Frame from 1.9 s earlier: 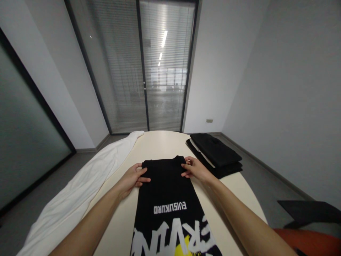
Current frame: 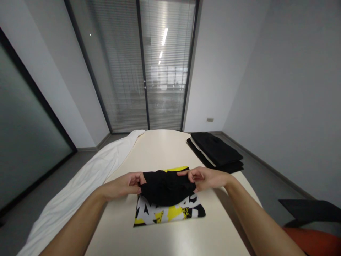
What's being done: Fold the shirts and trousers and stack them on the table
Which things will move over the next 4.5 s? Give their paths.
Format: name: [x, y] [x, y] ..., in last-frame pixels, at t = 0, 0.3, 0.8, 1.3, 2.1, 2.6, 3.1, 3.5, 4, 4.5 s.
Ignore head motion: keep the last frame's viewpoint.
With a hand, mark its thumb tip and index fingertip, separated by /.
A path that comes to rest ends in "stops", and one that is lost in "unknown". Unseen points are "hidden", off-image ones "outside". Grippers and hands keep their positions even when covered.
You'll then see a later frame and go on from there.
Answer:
black T-shirt with yellow and white print: [168, 195] [166, 179] [165, 179] [166, 180] [168, 180] [167, 180] [166, 180] [167, 185] [167, 189] [166, 189]
left hand: [144, 193]/[142, 187] [147, 175]/[146, 171] [148, 183]/[149, 180] [146, 197]/[145, 193] [155, 193]/[156, 190] [154, 202]/[155, 198] [143, 170]/[144, 161] [145, 168]/[145, 161] [144, 173]/[146, 168] [142, 172]/[145, 169]
right hand: [196, 194]/[196, 184] [188, 183]/[190, 176] [188, 185]/[186, 179] [193, 195]/[189, 188] [183, 178]/[181, 176] [179, 190]/[174, 178] [186, 167]/[181, 159] [186, 170]/[181, 163] [187, 170]/[182, 165] [184, 168]/[179, 165]

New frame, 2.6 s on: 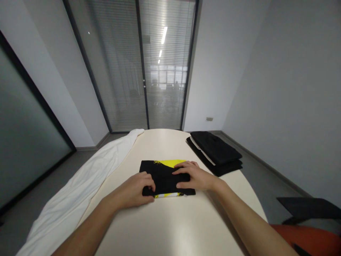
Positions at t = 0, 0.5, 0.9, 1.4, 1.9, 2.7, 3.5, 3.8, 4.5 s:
black T-shirt with yellow and white print: [166, 178] [165, 178] [166, 183] [166, 187] [166, 187] [166, 184] [166, 185] [166, 185] [162, 184]
left hand: [153, 199]/[154, 195] [142, 168]/[144, 159] [144, 166]/[145, 159] [143, 171]/[146, 166] [142, 170]/[144, 167] [142, 168]/[140, 170] [155, 196]/[161, 172] [156, 193]/[161, 181] [146, 173]/[144, 175]
right hand: [178, 187]/[173, 176] [185, 165]/[180, 157] [185, 168]/[180, 162] [185, 168]/[181, 164] [183, 166]/[178, 164] [184, 162]/[179, 162] [175, 183]/[171, 165] [176, 188]/[172, 165] [176, 193]/[168, 191]

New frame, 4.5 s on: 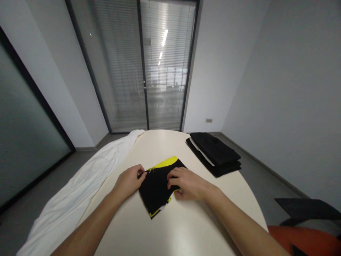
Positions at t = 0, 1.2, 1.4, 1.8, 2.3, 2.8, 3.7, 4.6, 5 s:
black T-shirt with yellow and white print: [163, 184] [174, 176] [179, 176] [178, 176] [184, 171] [203, 143] [211, 142] stops
white shirt: [82, 186] [82, 186] [82, 186] [82, 186] [82, 186] [82, 186] [82, 186] [82, 183] [100, 187]
left hand: [146, 172]/[144, 175] [167, 199]/[163, 199] [167, 199]/[173, 186] [165, 197]/[173, 186] [157, 179]/[157, 168] [157, 178]/[157, 170] [157, 178]/[157, 169] [128, 167]/[119, 162] [144, 173]/[139, 166]
right hand: [176, 192]/[168, 190] [182, 166]/[185, 165] [186, 164]/[191, 164] [181, 159]/[189, 162] [185, 152]/[185, 151] [201, 125]/[201, 125] [214, 134]/[216, 130] [181, 159]/[179, 156] [181, 160]/[178, 158]

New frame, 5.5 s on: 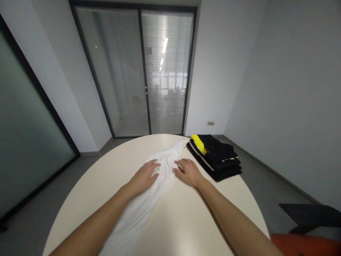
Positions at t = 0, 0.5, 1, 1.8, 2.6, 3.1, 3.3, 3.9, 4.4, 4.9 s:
white shirt: [149, 188] [161, 190] [162, 189] [162, 186] [166, 187] [166, 192] [165, 193] [157, 183] [152, 183] [152, 182]
left hand: [158, 175]/[161, 167] [176, 194]/[181, 195] [172, 191]/[178, 189] [166, 184]/[170, 170] [162, 174]/[163, 166] [165, 177]/[167, 172] [158, 170]/[161, 166] [146, 163]/[149, 161] [142, 170]/[137, 158] [118, 163]/[116, 159]
right hand: [174, 170]/[174, 163] [174, 169]/[171, 161] [173, 163]/[171, 166] [178, 164]/[175, 157] [188, 149]/[179, 153] [181, 168]/[178, 164] [181, 165]/[178, 160] [185, 160]/[185, 153] [164, 186]/[158, 180] [189, 165]/[182, 165]

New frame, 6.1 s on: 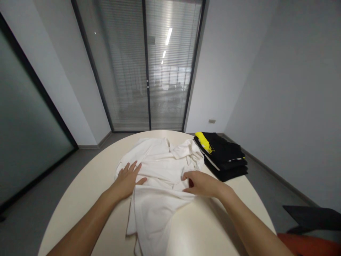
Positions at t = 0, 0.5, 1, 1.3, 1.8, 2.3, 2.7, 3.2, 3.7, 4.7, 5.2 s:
white shirt: [158, 179] [152, 174] [152, 172] [156, 169] [157, 172] [157, 173] [155, 160] [153, 147] [156, 144] [156, 149] [156, 143]
left hand: [144, 179]/[141, 166] [132, 170]/[121, 161] [143, 176]/[136, 164] [138, 166]/[132, 156] [138, 175]/[137, 164] [143, 177]/[137, 167] [140, 164]/[139, 158] [143, 166]/[141, 158] [141, 155]/[138, 148] [145, 168]/[140, 157] [146, 156]/[142, 148]
right hand: [185, 190]/[182, 182] [190, 163]/[184, 156] [179, 173]/[172, 167] [196, 166]/[190, 167] [179, 184]/[175, 179] [170, 186]/[169, 171] [160, 171]/[166, 158] [158, 155]/[164, 146] [162, 150]/[167, 144] [160, 161]/[161, 152] [163, 148]/[164, 143]

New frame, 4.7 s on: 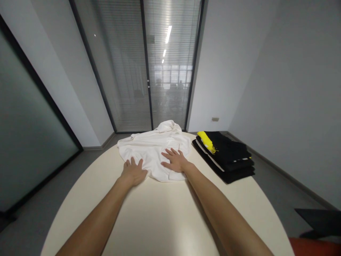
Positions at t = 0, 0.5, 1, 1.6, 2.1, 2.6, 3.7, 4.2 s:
white shirt: [157, 151] [157, 145] [156, 144] [158, 162] [161, 162] [160, 162] [155, 162] [156, 162]
left hand: [146, 170]/[141, 159] [147, 158]/[143, 149] [147, 158]/[143, 150] [140, 177]/[134, 175] [130, 173]/[130, 167] [121, 168]/[119, 160] [112, 165]/[113, 160] [126, 169]/[120, 163]
right hand: [162, 164]/[162, 153] [164, 149]/[166, 144] [165, 151]/[166, 145] [174, 176]/[171, 164] [204, 171]/[193, 166] [179, 180]/[178, 165] unknown

